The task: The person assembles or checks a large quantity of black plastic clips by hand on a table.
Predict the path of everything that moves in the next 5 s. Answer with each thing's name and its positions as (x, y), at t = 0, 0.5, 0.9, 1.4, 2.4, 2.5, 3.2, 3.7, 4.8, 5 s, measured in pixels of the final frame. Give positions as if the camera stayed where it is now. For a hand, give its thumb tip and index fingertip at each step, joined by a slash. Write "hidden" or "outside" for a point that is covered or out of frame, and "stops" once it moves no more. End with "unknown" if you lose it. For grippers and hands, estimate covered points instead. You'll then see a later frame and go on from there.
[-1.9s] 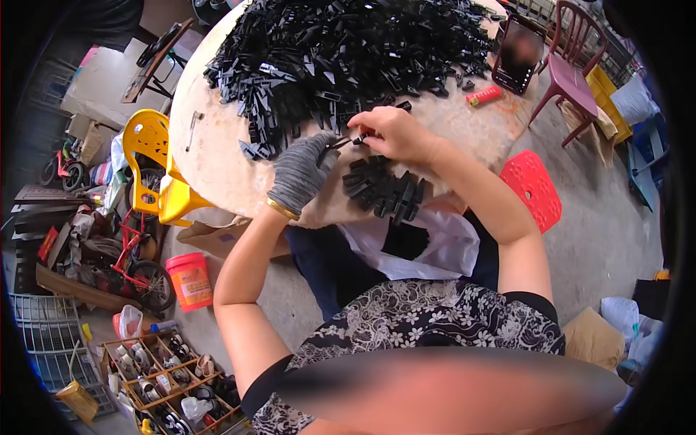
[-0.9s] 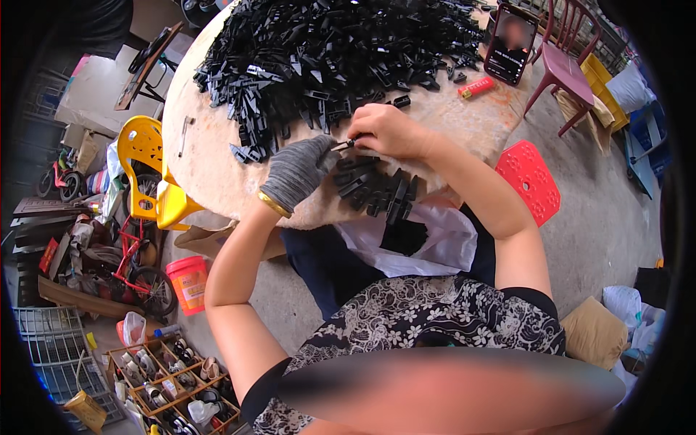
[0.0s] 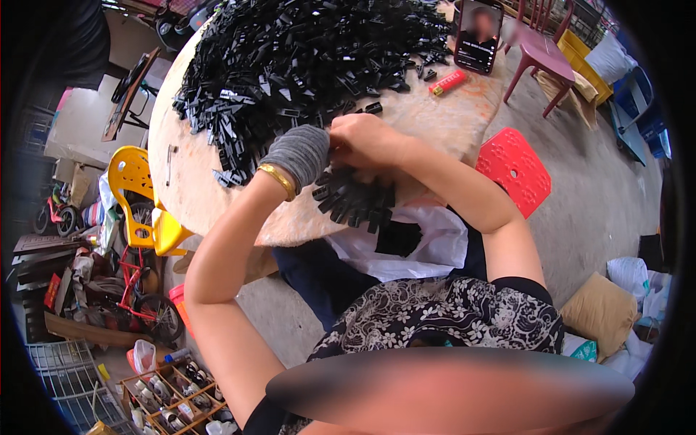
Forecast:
black plastic clip: hidden hidden hidden hidden (295, 161) (282, 159) (298, 158) (299, 153) (325, 153) (327, 148)
left hand: (329, 158)/(321, 150) (329, 160)/(316, 151) (334, 169)/(332, 127) (345, 182)/(348, 164) (300, 157)/(299, 143) (284, 153)/(286, 143) (302, 164)/(297, 153) (295, 163)/(297, 150) (329, 164)/(315, 154) (329, 163)/(315, 155)
right hand: (333, 157)/(331, 148) (329, 158)/(326, 148) (330, 161)/(325, 156) (371, 108)/(366, 99) (334, 156)/(340, 149) (336, 154)/(337, 151) (327, 161)/(312, 155) (335, 158)/(324, 153) (332, 161)/(328, 152) (337, 155)/(339, 149)

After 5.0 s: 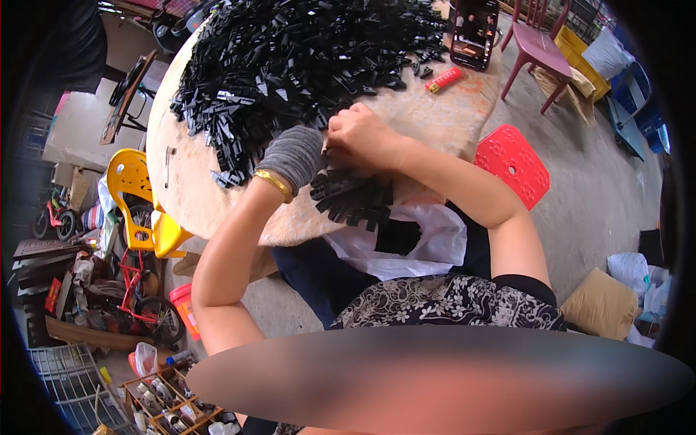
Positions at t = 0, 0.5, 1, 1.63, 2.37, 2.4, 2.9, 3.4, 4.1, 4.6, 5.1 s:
black plastic clip: hidden hidden hidden hidden (330, 145) (330, 144) (327, 156) (327, 160) (331, 162) stops
small black plastic insert: hidden hidden hidden hidden (349, 135) (348, 137) (336, 147) (339, 156) (348, 168) (349, 177) (347, 159)
left hand: (327, 164)/(312, 155) (318, 168)/(312, 124) (344, 188)/(351, 165) (350, 152)/(347, 137) (334, 153)/(329, 128) (331, 153)/(328, 130) (331, 163)/(333, 140) (319, 171)/(317, 157) (328, 168)/(320, 165) (325, 170)/(320, 159) (324, 173)/(320, 160)
right hand: (335, 155)/(336, 149) (329, 161)/(317, 151) (352, 121)/(352, 103) (348, 109)/(343, 101) (354, 137)/(346, 127) (353, 141)/(344, 131) (342, 151)/(334, 142) (347, 157)/(346, 149) (354, 155)/(345, 148) (354, 180)/(359, 170) (354, 160)/(344, 151)

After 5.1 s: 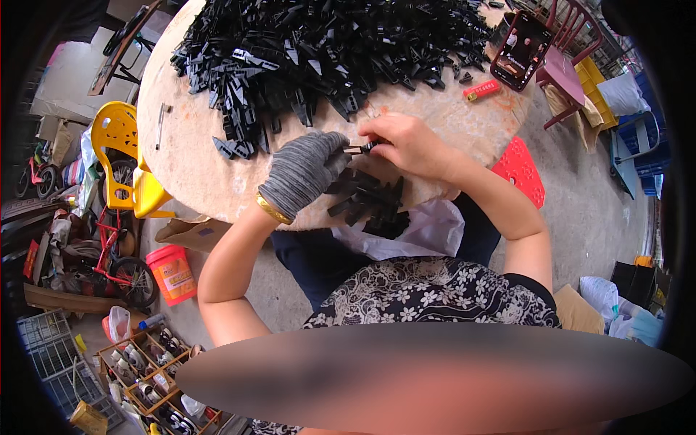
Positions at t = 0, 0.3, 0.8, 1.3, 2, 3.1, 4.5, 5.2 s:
black plastic clip: (352, 150) (351, 150) (364, 146) (364, 140) (363, 132) hidden hidden hidden
left hand: (343, 157)/(340, 142) (345, 156)/(341, 143) (360, 149)/(350, 140) (361, 150)/(355, 135) (365, 143)/(363, 120) (420, 272)/(428, 230) (297, 183)/(276, 153) (322, 87)/(279, 70)
right hand: (378, 149)/(369, 138) (375, 149)/(363, 133) (377, 149)/(378, 140) (371, 152)/(374, 140) (375, 138)/(370, 130) (418, 249)/(413, 237) (416, 105)/(419, 72) (347, 65)/(352, 43)

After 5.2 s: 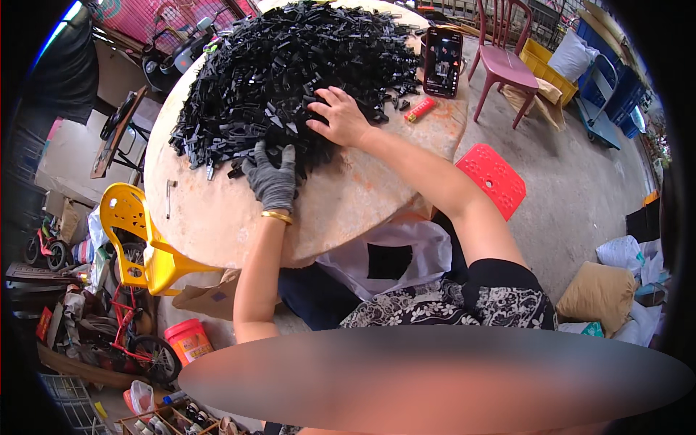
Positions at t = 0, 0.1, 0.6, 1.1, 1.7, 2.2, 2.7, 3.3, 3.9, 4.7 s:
black plastic clip: hidden hidden hidden hidden hidden (344, 157) (354, 162) (353, 199) (350, 201) hidden
left hand: (293, 148)/(258, 142) (302, 148)/(264, 141) (278, 149)/(269, 145) (277, 151)/(256, 140) (258, 168)/(235, 147) (324, 179)/(333, 158) (342, 170)/(341, 160) (346, 214)/(351, 189) (344, 211)/(343, 196) (362, 203)/(355, 193)
right hand: (308, 126)/(308, 107) (311, 129)/(310, 111) (350, 150)/(337, 144) (352, 158)/(340, 150) (357, 187)/(347, 181) (367, 191)/(357, 186) (377, 187)/(368, 177) (366, 200)/(360, 192) (372, 200)/(366, 193) (373, 202)/(371, 195)

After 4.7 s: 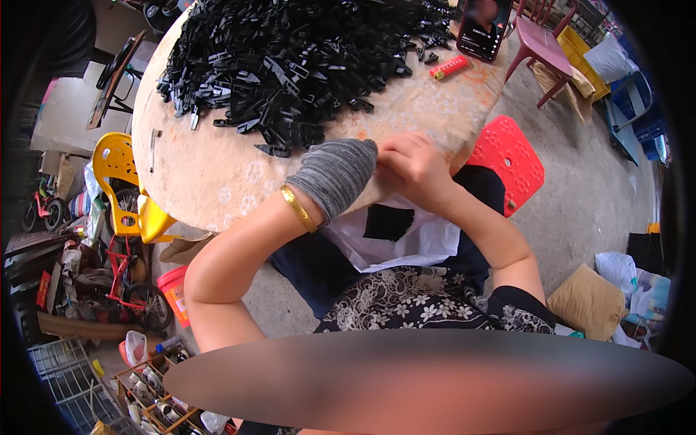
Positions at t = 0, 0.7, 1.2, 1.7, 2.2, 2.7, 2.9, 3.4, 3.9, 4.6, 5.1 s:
black plastic clip: hidden hidden hidden hidden hidden (343, 169) (343, 170) (349, 165) (354, 160) hidden hidden
small black plastic insert: hidden hidden hidden (365, 119) (357, 152) (359, 161) (358, 164) hidden hidden hidden hidden
black plastic clip: hidden hidden hidden hidden (326, 160) (326, 160) (326, 160) (326, 160) (326, 160) (326, 160) (341, 164)
small black plastic insert: hidden hidden hidden (351, 111) (351, 111) (351, 111) (351, 111) (351, 111) (351, 111) (351, 110) (360, 146)
left hand: (369, 168)/(362, 154) (361, 193)/(367, 144) (394, 250)/(405, 199) (325, 133)/(300, 121) (316, 159)/(308, 131) (336, 180)/(334, 164) (335, 183)/(333, 166) (348, 169)/(346, 162) (346, 170)/(344, 152) (382, 243)/(390, 194) (333, 171)/(323, 156)
right hand: (383, 169)/(382, 160) (379, 178)/(370, 162) (375, 125)/(365, 113) (375, 126)/(372, 117) (370, 154)/(365, 144) (369, 163)/(364, 156) (369, 166)/(364, 159) (365, 174)/(364, 164) (373, 166)/(366, 157) (359, 117)/(356, 106) (369, 146)/(362, 139)

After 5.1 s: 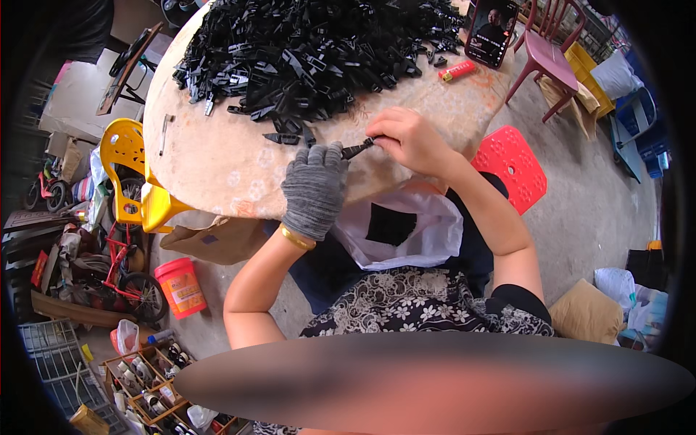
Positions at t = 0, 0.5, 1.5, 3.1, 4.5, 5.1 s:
black plastic clip: (352, 151) (358, 156) (376, 150) hidden hidden hidden
left hand: (343, 163)/(334, 147) (355, 169)/(351, 151) (364, 163)/(353, 151) (326, 146)/(307, 146) (362, 158)/(348, 154) (370, 156)/(357, 145)
right hand: (379, 142)/(373, 133) (381, 152)/(376, 146) (388, 158)/(387, 150) (374, 90)/(376, 81) (374, 160)/(373, 152) (381, 158)/(380, 149)

